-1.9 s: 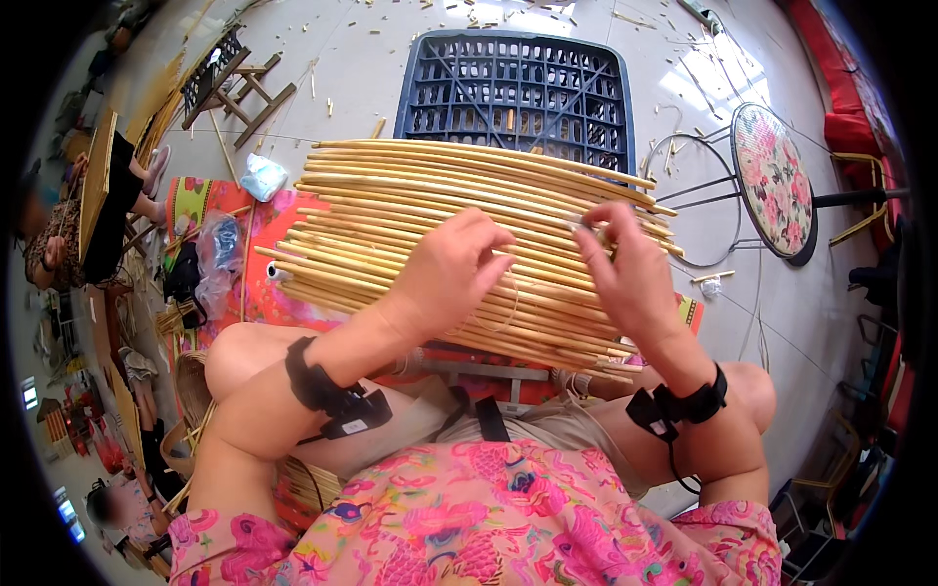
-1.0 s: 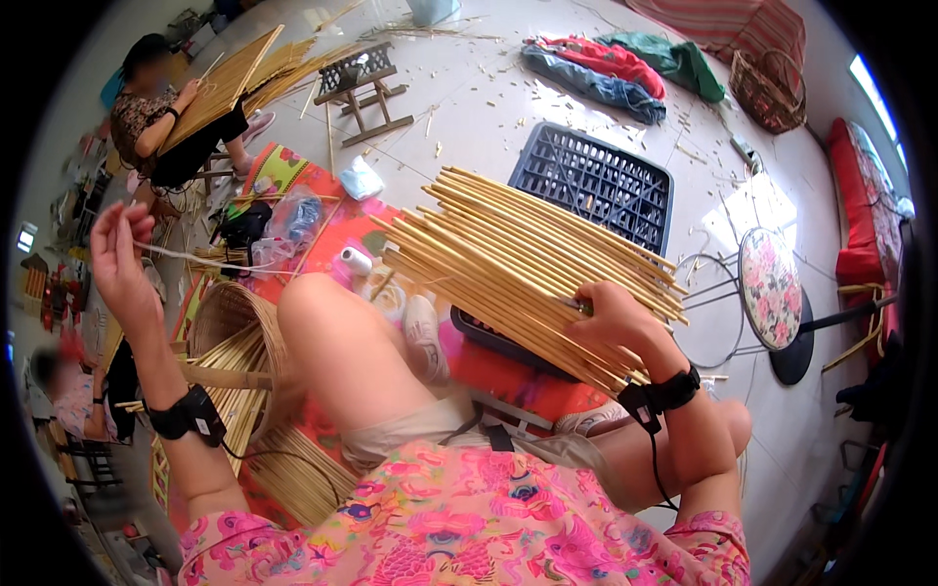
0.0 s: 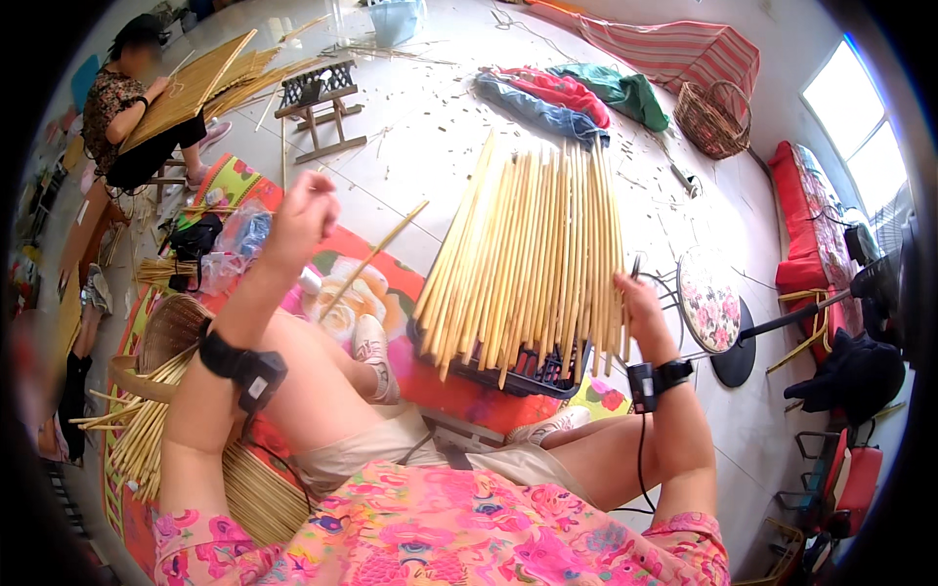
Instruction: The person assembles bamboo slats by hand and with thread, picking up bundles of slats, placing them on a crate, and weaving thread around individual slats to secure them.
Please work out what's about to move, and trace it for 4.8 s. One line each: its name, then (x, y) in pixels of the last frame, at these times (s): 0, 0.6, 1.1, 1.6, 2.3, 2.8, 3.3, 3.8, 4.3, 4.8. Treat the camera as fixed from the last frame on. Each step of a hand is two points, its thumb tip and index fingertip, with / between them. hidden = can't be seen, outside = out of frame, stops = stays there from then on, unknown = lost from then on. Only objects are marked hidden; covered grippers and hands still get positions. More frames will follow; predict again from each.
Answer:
panel of bound bamboo slats: (531, 256) (531, 260) (537, 259) (519, 257) (523, 256) (522, 263) (526, 243) (526, 243) (513, 274) (515, 273)
small thread snips: (635, 272) (626, 302) (626, 299) (614, 284) (618, 301) (620, 299) (585, 287) (534, 324) (763, 302) (741, 305)
left hand: (327, 199)/(333, 191) (458, 220)/(443, 218) (466, 215)/(449, 218) (436, 215)/(422, 224) (443, 212)/(438, 232) (432, 225)/(432, 245) (468, 239)/(470, 241) (510, 289)/(517, 309) (430, 219)/(410, 223) (433, 222)/(443, 231)
right hand: (617, 273)/(612, 277) (615, 303)/(609, 315) (615, 299)/(609, 308) (606, 282)/(607, 289) (604, 304)/(602, 310) (606, 299)/(606, 300) (560, 291)/(558, 288) (510, 324)/(510, 322) (799, 272)/(794, 278) (769, 280)/(763, 286)

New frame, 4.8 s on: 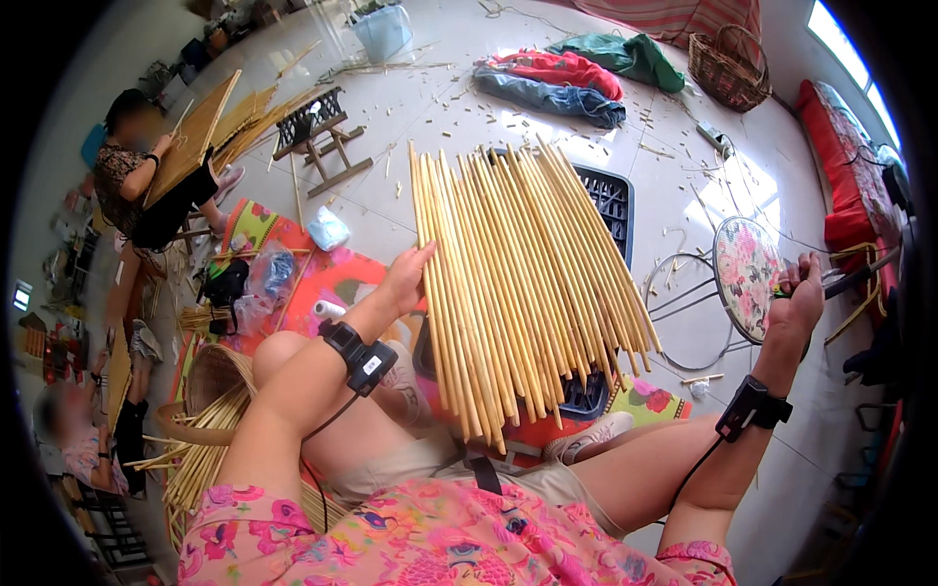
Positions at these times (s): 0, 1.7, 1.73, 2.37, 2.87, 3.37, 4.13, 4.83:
panel of bound bamboo slats: (523, 286) (201, 249) (202, 249) (273, 300) (222, 233) (268, 284) stops
small thread snips: (786, 287) (736, 254) (736, 253) hidden hidden hidden hidden hidden
left hand: (432, 243)/(448, 248) (157, 265)/(166, 264) (162, 266)/(170, 265) (267, 321)/(270, 318) (200, 244)/(202, 237) (265, 320)/(270, 317) (370, 399)/(373, 391) (289, 469)/(288, 463)
right hand: (815, 254)/(809, 262) (754, 211)/(746, 224) (757, 212)/(749, 225) (789, 308)/(798, 291) (761, 331)/(773, 308) (730, 315)/(741, 293) (663, 284)/(664, 280) (593, 238)/(594, 244)

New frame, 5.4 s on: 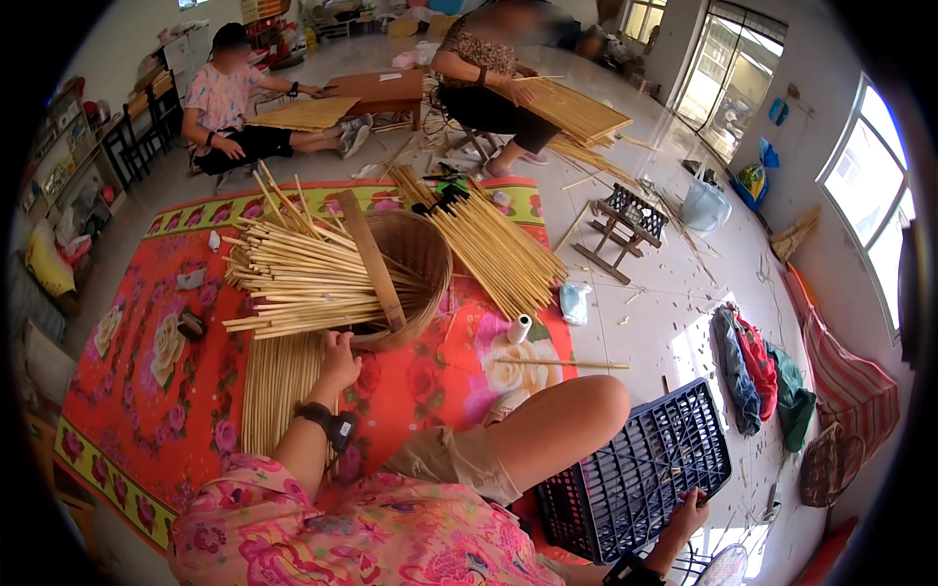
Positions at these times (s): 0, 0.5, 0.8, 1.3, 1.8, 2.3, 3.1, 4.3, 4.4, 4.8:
white thread with needle: hidden hidden hidden hidden hidden hidden (638, 509) (649, 524) (651, 522) (653, 502)
small thread snips: hidden hidden hidden hidden hidden hidden (678, 518) outside outside (735, 553)
wicker basket with wide handle: (387, 275) (387, 275) (395, 275) (388, 278) (421, 303) (496, 290) stops
bunch of loose bamboo slats: (311, 271) (311, 271) (311, 271) (310, 267) (335, 279) (382, 274) stops
left hand: (358, 359)/(349, 333) (355, 334)/(346, 316) (364, 221)/(375, 233) (363, 211)/(361, 222) (400, 250)/(400, 256) (492, 290)/(498, 266) (635, 513)/(629, 515) (655, 495)/(647, 498) (663, 496)/(656, 500) (668, 486)/(660, 495)
right hand: (696, 487)/(692, 491) (685, 488)/(682, 492) (688, 491)/(685, 495) (687, 497)/(682, 500) (672, 493)/(669, 497) (652, 498)/(650, 502) (642, 504)/(635, 506) outside (699, 576)/(706, 579) (668, 493)/(665, 485)

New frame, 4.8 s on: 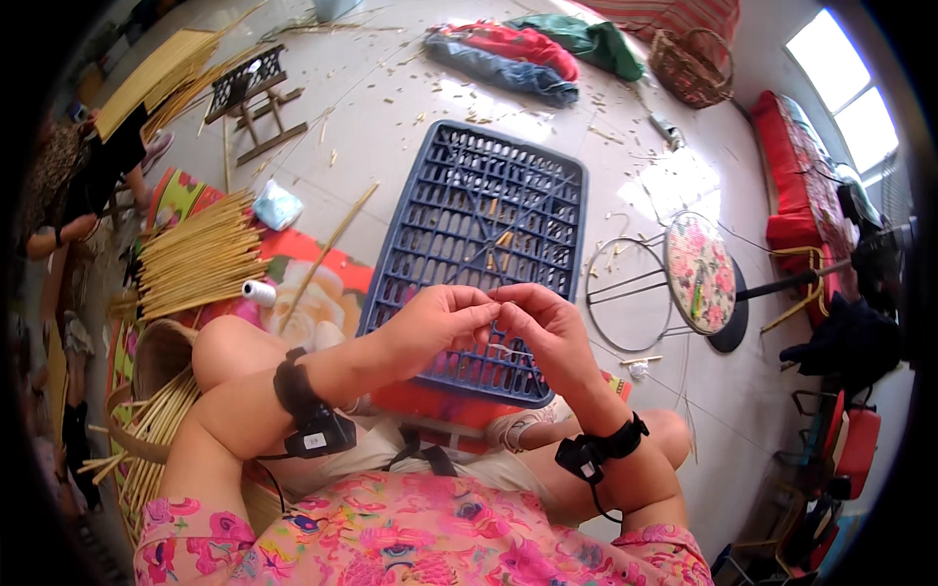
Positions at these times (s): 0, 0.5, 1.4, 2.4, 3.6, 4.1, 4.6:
white thread with needle: (498, 340) (493, 312) (492, 306) (505, 301) (522, 265) (525, 264) (531, 269)
left hand: (493, 309)/(498, 322) (466, 305)/(482, 317) (455, 319)/(458, 328) (464, 314)/(465, 326) (498, 302)/(493, 302) (502, 301)/(498, 300) (507, 339)/(518, 337)
right hand: (504, 313)/(494, 302) (531, 252)/(524, 259) (550, 247)/(543, 254) (540, 251)/(538, 256) (564, 246)/(564, 254) (556, 247)/(557, 255) (542, 230)/(545, 228)

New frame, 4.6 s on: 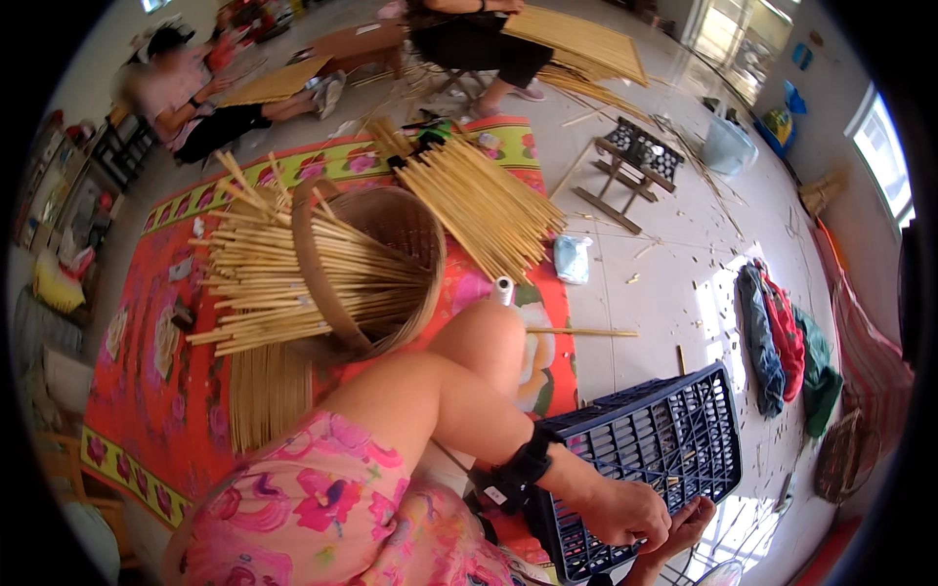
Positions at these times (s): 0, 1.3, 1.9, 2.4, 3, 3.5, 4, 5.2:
white thread with needle: (677, 516) hidden (668, 573) (672, 563) (675, 559) (674, 550) stops
wicker basket with wide handle: (374, 270) (368, 269) (362, 262) (372, 241) (367, 236) (383, 227) (377, 231) (375, 225)
bunch of loose bamboo slats: (293, 271) (265, 274) (283, 251) (293, 280) (321, 288) (339, 289) (365, 297) (366, 293)
left hand: (634, 540)/(642, 546) (329, 209)/(352, 213) (324, 199)/(327, 206) (348, 151)/(358, 155) (306, 180)/(311, 157) (235, 294)/(259, 300) (271, 311)/(296, 307) (219, 262)/(219, 260)
right hand: (698, 498)/(698, 497) (694, 544)/(693, 544) (671, 583)/(671, 582) (677, 574)/(671, 575) (673, 572)/(669, 571) (674, 558)/(670, 557) (674, 556)/(669, 559) (667, 559)/(662, 562)

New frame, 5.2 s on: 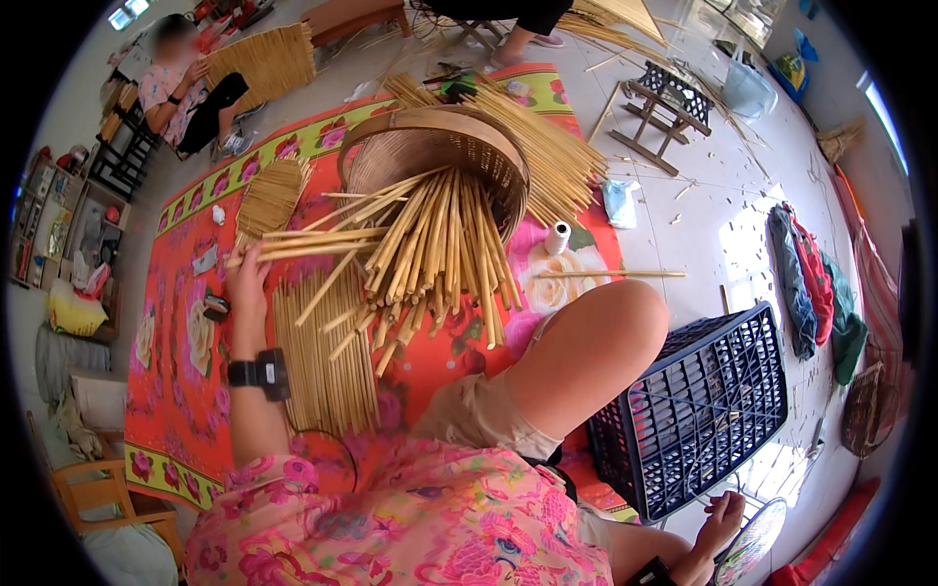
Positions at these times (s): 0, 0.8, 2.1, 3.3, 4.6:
bunch of loose bamboo slats: (432, 249) (432, 249) (404, 245) (406, 241) (389, 232)
left hand: (260, 242)/(260, 239) (228, 236)/(205, 238) (294, 261)/(295, 235) (384, 274)/(385, 238) (456, 311)/(479, 262)

